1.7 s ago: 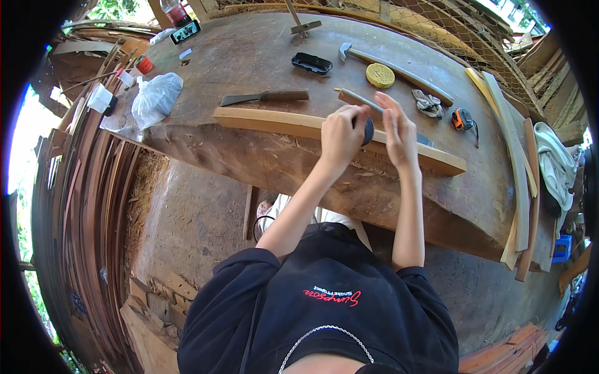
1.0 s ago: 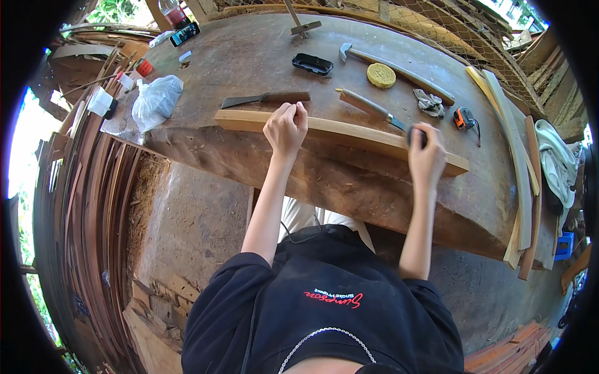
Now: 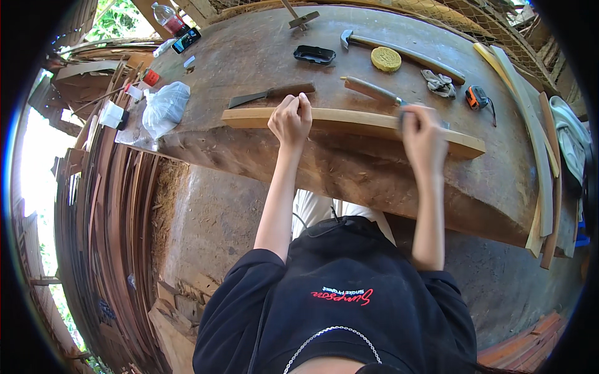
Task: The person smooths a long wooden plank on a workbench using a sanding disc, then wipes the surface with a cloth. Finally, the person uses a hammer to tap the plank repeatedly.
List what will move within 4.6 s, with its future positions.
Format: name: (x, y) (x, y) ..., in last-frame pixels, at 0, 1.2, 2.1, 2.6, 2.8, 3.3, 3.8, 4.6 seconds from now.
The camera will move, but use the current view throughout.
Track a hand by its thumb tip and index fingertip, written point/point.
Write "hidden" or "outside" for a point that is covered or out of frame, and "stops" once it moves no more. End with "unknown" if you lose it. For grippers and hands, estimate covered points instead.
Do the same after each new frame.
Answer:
black round sanding disc: (409, 122) (500, 156) stops
small grey cloth: (439, 84) (439, 84) (390, 117) (470, 141) (438, 129) (469, 138) (362, 116) (424, 128)
right hand: (416, 114)/(412, 109) (462, 92)/(467, 83) (385, 121)/(387, 107) (464, 139)/(467, 125) (426, 126)/(431, 113) (460, 135)/(464, 123) (358, 123)/(364, 105) (417, 130)/(424, 114)

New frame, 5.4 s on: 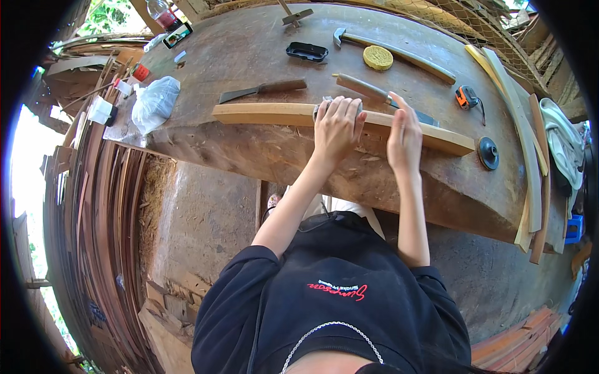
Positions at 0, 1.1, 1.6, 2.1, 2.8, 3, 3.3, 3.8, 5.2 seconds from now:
small grey cloth: (335, 108) (244, 104) (362, 113) (346, 109) (311, 107) (377, 114) (240, 105) (367, 108) (367, 112)
left hand: (362, 112)/(356, 100) (253, 98)/(257, 104) (371, 112)/(365, 114) (355, 111)/(351, 110) (325, 108)/(327, 107) (387, 123)/(389, 114) (253, 105)/(260, 100) (374, 114)/(374, 107) (391, 119)/(385, 115)
right hand: (398, 109)/(393, 94) (397, 116)/(394, 115) (407, 114)/(399, 111) (403, 112)/(397, 115) (400, 110)/(399, 119) (404, 111)/(403, 119) (401, 112)/(400, 121) (407, 110)/(406, 118) (403, 114)/(401, 114)

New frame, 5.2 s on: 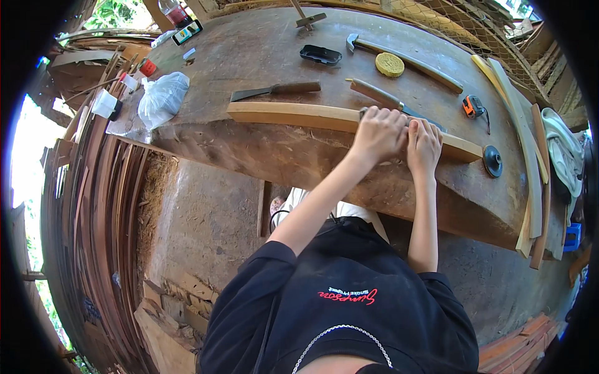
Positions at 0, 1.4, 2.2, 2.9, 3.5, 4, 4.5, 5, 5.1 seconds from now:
long wooden plank: (355, 121) (354, 138) stops
small grey cloth: (377, 117) (247, 120) (252, 113) (370, 134) (355, 128) (245, 107) (318, 120) (367, 132) (371, 135)
left hand: (401, 125)/(394, 121) (256, 122)/(256, 114) (261, 114)/(265, 107) (375, 130)/(366, 103) (366, 122)/(357, 99) (252, 102)/(236, 90) (325, 114)/(314, 92) (368, 127)/(355, 101) (374, 131)/(363, 104)
right hand: (412, 120)/(409, 120) (396, 159)/(406, 144) (403, 158)/(406, 145) (403, 159)/(407, 145) (404, 157)/(407, 143) stops

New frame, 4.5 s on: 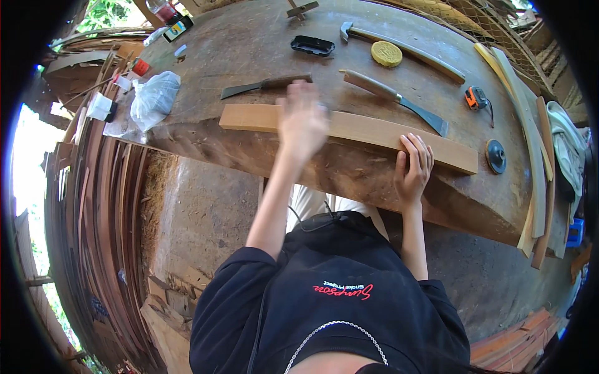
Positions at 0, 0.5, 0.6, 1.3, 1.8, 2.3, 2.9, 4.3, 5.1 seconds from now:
small grey cloth: (311, 113) (362, 124) (367, 127) (364, 127) (302, 118) (240, 107) (265, 104) (260, 104) (242, 105)
left hand: (318, 107)/(306, 85) (363, 120)/(348, 93) (369, 124)/(357, 95) (369, 125)/(363, 97) (314, 108)/(295, 90) (248, 101)/(229, 91) (273, 99)/(255, 84) (270, 100)/(252, 85) (252, 99)/(235, 89)

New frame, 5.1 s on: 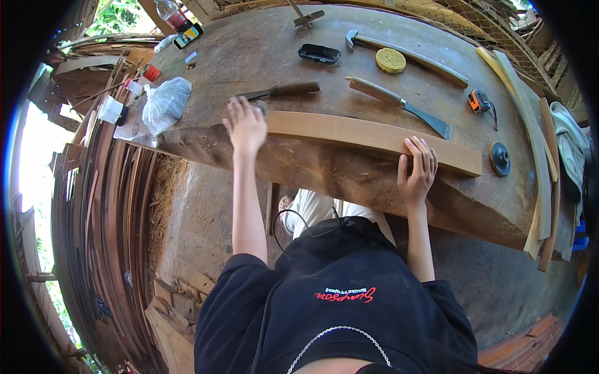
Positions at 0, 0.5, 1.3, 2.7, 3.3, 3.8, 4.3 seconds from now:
small grey cloth: (253, 111) (343, 129) (269, 114) (258, 111) (256, 114) (361, 127) (405, 139)
left hand: (263, 106)/(246, 96) (345, 125)/(330, 100) (275, 107)/(257, 96) (271, 102)/(249, 93) (264, 107)/(242, 99) (373, 114)/(357, 88) (317, 117)/(318, 104)
right hand: (405, 154)/(408, 139) (408, 154)/(410, 140) (407, 154)/(410, 140) (406, 155)/(409, 140) (407, 154)/(410, 140) (394, 141)/(395, 125) (388, 142)/(389, 122)

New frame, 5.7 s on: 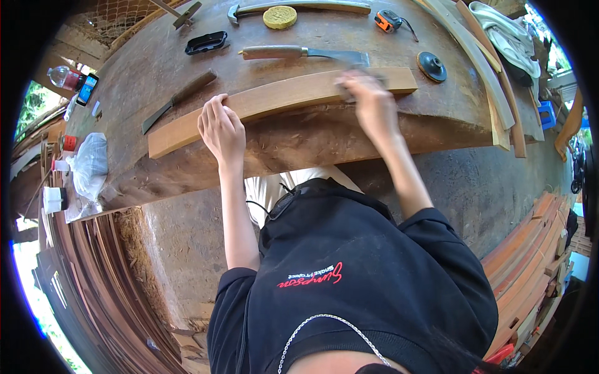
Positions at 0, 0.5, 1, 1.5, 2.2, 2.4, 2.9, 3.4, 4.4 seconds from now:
long wooden plank: (284, 95) (284, 95) (285, 94) (285, 93) (285, 94) (280, 95) (281, 97) (277, 98) (270, 98)
small grey cloth: (359, 84) (299, 89) (343, 71) (423, 78) (420, 80) (319, 73) (411, 73) (352, 81) (438, 69)
right hand: (360, 88)/(344, 80) (302, 99)/(284, 95) (336, 79)/(319, 69) (421, 78)/(413, 67) (415, 78)/(407, 66) (315, 83)/(298, 76) (405, 73)/(395, 62) (352, 90)/(334, 79) (444, 67)/(440, 55)

